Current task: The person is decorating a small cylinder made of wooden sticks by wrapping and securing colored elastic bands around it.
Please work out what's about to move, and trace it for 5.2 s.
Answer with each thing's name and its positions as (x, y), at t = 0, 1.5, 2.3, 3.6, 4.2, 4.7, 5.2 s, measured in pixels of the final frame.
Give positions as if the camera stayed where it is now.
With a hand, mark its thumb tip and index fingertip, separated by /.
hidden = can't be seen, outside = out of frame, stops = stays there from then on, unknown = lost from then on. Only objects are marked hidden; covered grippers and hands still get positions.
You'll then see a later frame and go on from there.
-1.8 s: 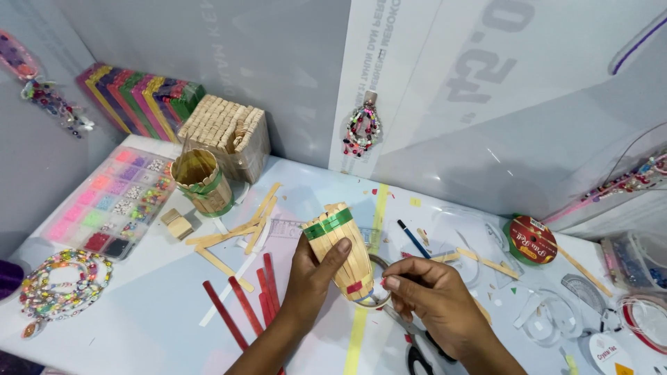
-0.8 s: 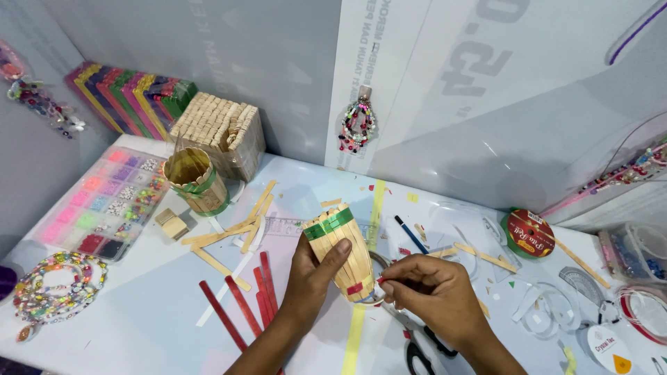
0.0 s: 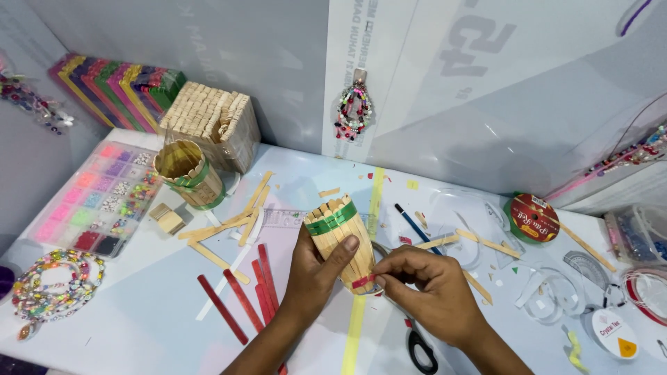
small red stick piece: (371, 278) (368, 277) (367, 274) (368, 262) (378, 252) stops
left hand: (354, 239)/(343, 216) (359, 245)/(340, 214) (358, 244)/(336, 213) (341, 236)/(331, 216) (343, 239)/(321, 201) (343, 242)/(313, 199) (349, 254)/(302, 195)
right hand: (377, 278)/(371, 275) (376, 274)/(371, 271) (374, 271)/(368, 264) (382, 261)/(381, 258) (364, 273)/(382, 226) (370, 266)/(394, 211) (388, 255)/(391, 228)

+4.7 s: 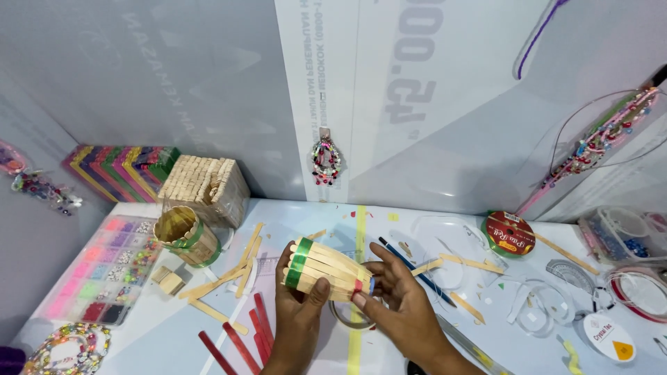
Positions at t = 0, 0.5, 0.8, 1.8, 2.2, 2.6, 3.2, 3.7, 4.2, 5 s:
wooden stick cylinder with green band and blue cap: (327, 271) (322, 274) (325, 279) (324, 268) (321, 270) (330, 281) (330, 279) (347, 292) (373, 285) (394, 290)
small red stick piece: (359, 283) (359, 287) (362, 293) (355, 272) (339, 295) (341, 311) (341, 309) (349, 332) (368, 319) hidden
left hand: (325, 279)/(298, 244) (329, 290)/(286, 241) (334, 300)/(284, 240) (316, 265)/(296, 250) (315, 268)/(304, 244) (327, 274)/(317, 246) (326, 273)/(310, 245) (349, 294)/(326, 246) (349, 287)/(346, 260) (382, 318)/(387, 315)
right hand: (355, 298)/(372, 245) (369, 286)/(371, 261) (378, 273)/(366, 270) (367, 279)/(366, 279) (350, 313)/(347, 305) (350, 310)/(348, 300) (346, 314)/(345, 306) (364, 284)/(362, 256) (368, 263)/(380, 273) (375, 261)/(400, 270)

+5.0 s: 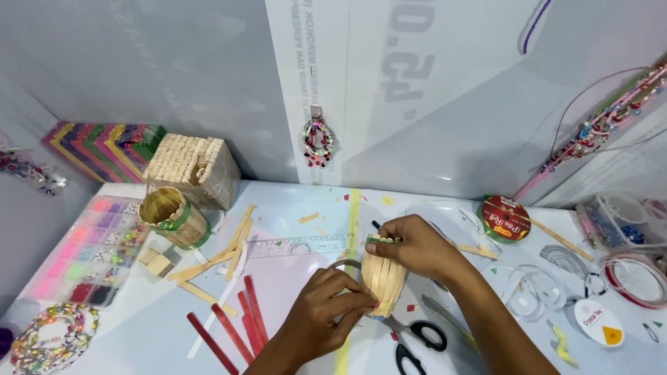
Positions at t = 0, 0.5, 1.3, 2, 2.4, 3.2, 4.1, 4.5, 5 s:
wooden stick cylinder with green band and blue cap: (384, 276) (384, 276) (379, 265) (338, 288) (314, 255) (302, 283) (289, 290) (297, 292) (299, 297)
small red stick piece: hidden hidden (371, 299) (354, 327) (347, 265) hidden (282, 267) (294, 268) (300, 275)
small red stick piece: (411, 307) (411, 307) (411, 307) (411, 307) (411, 307) (411, 307) (411, 307) (411, 307) (385, 292)
left hand: (370, 305)/(375, 302) (376, 305)/(374, 300) (362, 285)/(352, 274) (346, 295)/(323, 229) (311, 268)/(273, 217) (322, 312)/(298, 265) (276, 294)/(280, 232) (283, 295)/(290, 236) (287, 300)/(295, 240)
right hand: (365, 246)/(390, 256) (366, 245)/(388, 256) (368, 239)/(379, 250) (335, 267)/(339, 232) (360, 270)/(355, 248) (308, 261)/(295, 248) (334, 300)/(323, 273) (411, 304)/(409, 307) (412, 319)/(410, 318)

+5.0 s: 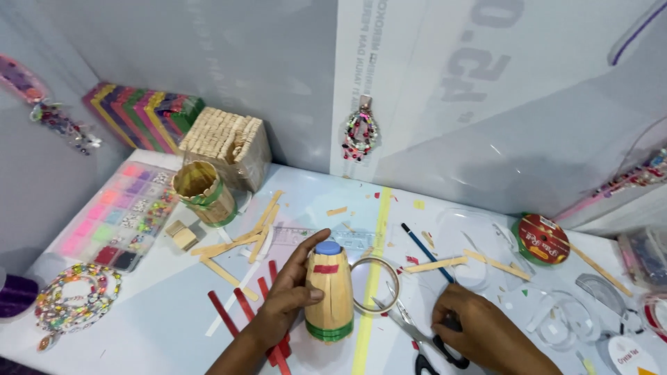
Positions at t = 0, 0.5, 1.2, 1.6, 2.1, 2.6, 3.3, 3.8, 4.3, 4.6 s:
small red stick piece: (413, 299) (388, 276) (336, 270) (336, 270) (336, 271) (335, 272) (335, 273) (332, 269) (331, 271) (334, 278)
left hand: (318, 293)/(328, 232) (315, 297)/(327, 232) (319, 297)/(320, 229) stops
right hand: (436, 329)/(434, 328) (389, 283)/(389, 279) (345, 271)/(339, 266) (344, 270)/(338, 267) (343, 270)/(337, 265) (342, 270)/(337, 267) (341, 268)/(337, 267) (349, 266)/(348, 256) (338, 277)/(334, 264) (347, 269)/(338, 253)

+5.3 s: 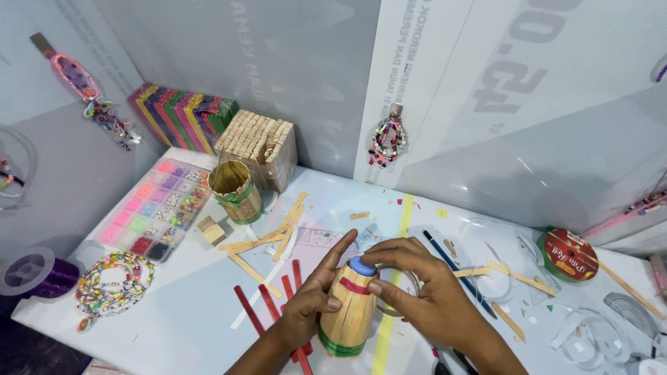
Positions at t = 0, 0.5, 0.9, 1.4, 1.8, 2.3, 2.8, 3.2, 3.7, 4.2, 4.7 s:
wooden stick cylinder with green band and blue cap: (350, 306) (363, 301) (372, 289) (379, 291) (380, 291) (380, 291) (386, 288) (373, 290) (361, 306) (359, 309) (393, 270)
small red stick piece: (356, 289) (370, 280) (381, 271) (381, 273) (382, 273) (381, 275) (383, 275) (367, 278) (362, 303) (361, 303) (399, 253)
small red stick piece: (366, 292) (380, 278) (387, 267) (388, 268) (389, 268) (388, 270) (390, 270) (374, 274) (371, 297) (370, 298) (409, 253)
left hand: (336, 302)/(358, 231) (361, 303)/(347, 229) (377, 305)/(342, 227) (368, 283)/(362, 270) (368, 281)/(367, 275) (364, 283)/(366, 277) (373, 269)/(376, 248) (368, 250)/(381, 245) (351, 278)/(382, 265) (368, 282)/(382, 287) (389, 275)/(404, 253)
right hand: (370, 282)/(360, 260) (376, 292)/(368, 241) (363, 336)/(368, 259) (360, 323)/(371, 264) (359, 321)/(371, 262) (356, 323)/(370, 261) (361, 317)/(391, 253) (348, 317)/(386, 259) (339, 337)/(368, 269) (338, 332)/(366, 264) (376, 287)/(418, 245)

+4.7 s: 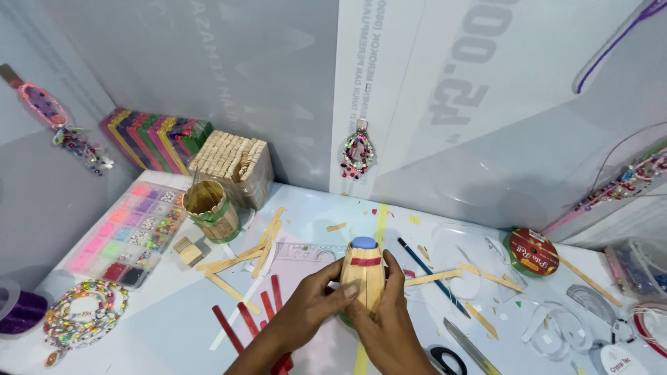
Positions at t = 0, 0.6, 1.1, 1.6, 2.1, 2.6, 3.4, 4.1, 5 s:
wooden stick cylinder with green band and blue cap: (363, 279) (338, 278) (341, 285) (344, 296) (343, 299) (329, 280) (338, 281) (344, 283) (346, 284)
black-handled scissors: (438, 358) (438, 358) (414, 340) (440, 336) (451, 337) (447, 335) (441, 332) hidden hidden
tape roll: (373, 296) (373, 296) (373, 296) (373, 296) (365, 296) (348, 291) (348, 291) hidden hidden
small red stick piece: (368, 262) (338, 258) (340, 260) (347, 283) (351, 290) (331, 263) (338, 262) (340, 267) (344, 271)
small red stick piece: (377, 261) (346, 260) (347, 263) (355, 288) (359, 297) (339, 267) (345, 265) (349, 269) (353, 272)
small red stick piece: hidden (414, 356) (414, 356) (414, 356) (414, 356) (414, 356) (396, 315) (378, 272) (362, 273)
left hand: (356, 283)/(372, 261) (357, 291)/(353, 260) (356, 296)/(359, 268) (364, 314)/(363, 282) (365, 321)/(345, 272) (351, 289)/(343, 262) (358, 289)/(350, 261) (366, 288)/(357, 261) (370, 292)/(359, 266)
right hand: (348, 297)/(388, 253) (388, 293)/(383, 253) (406, 350)/(418, 341) (432, 348)/(435, 340) (449, 352)/(452, 345) (406, 328)/(397, 325) (422, 364)/(421, 368) (383, 276)/(381, 270) (366, 275)/(365, 273)

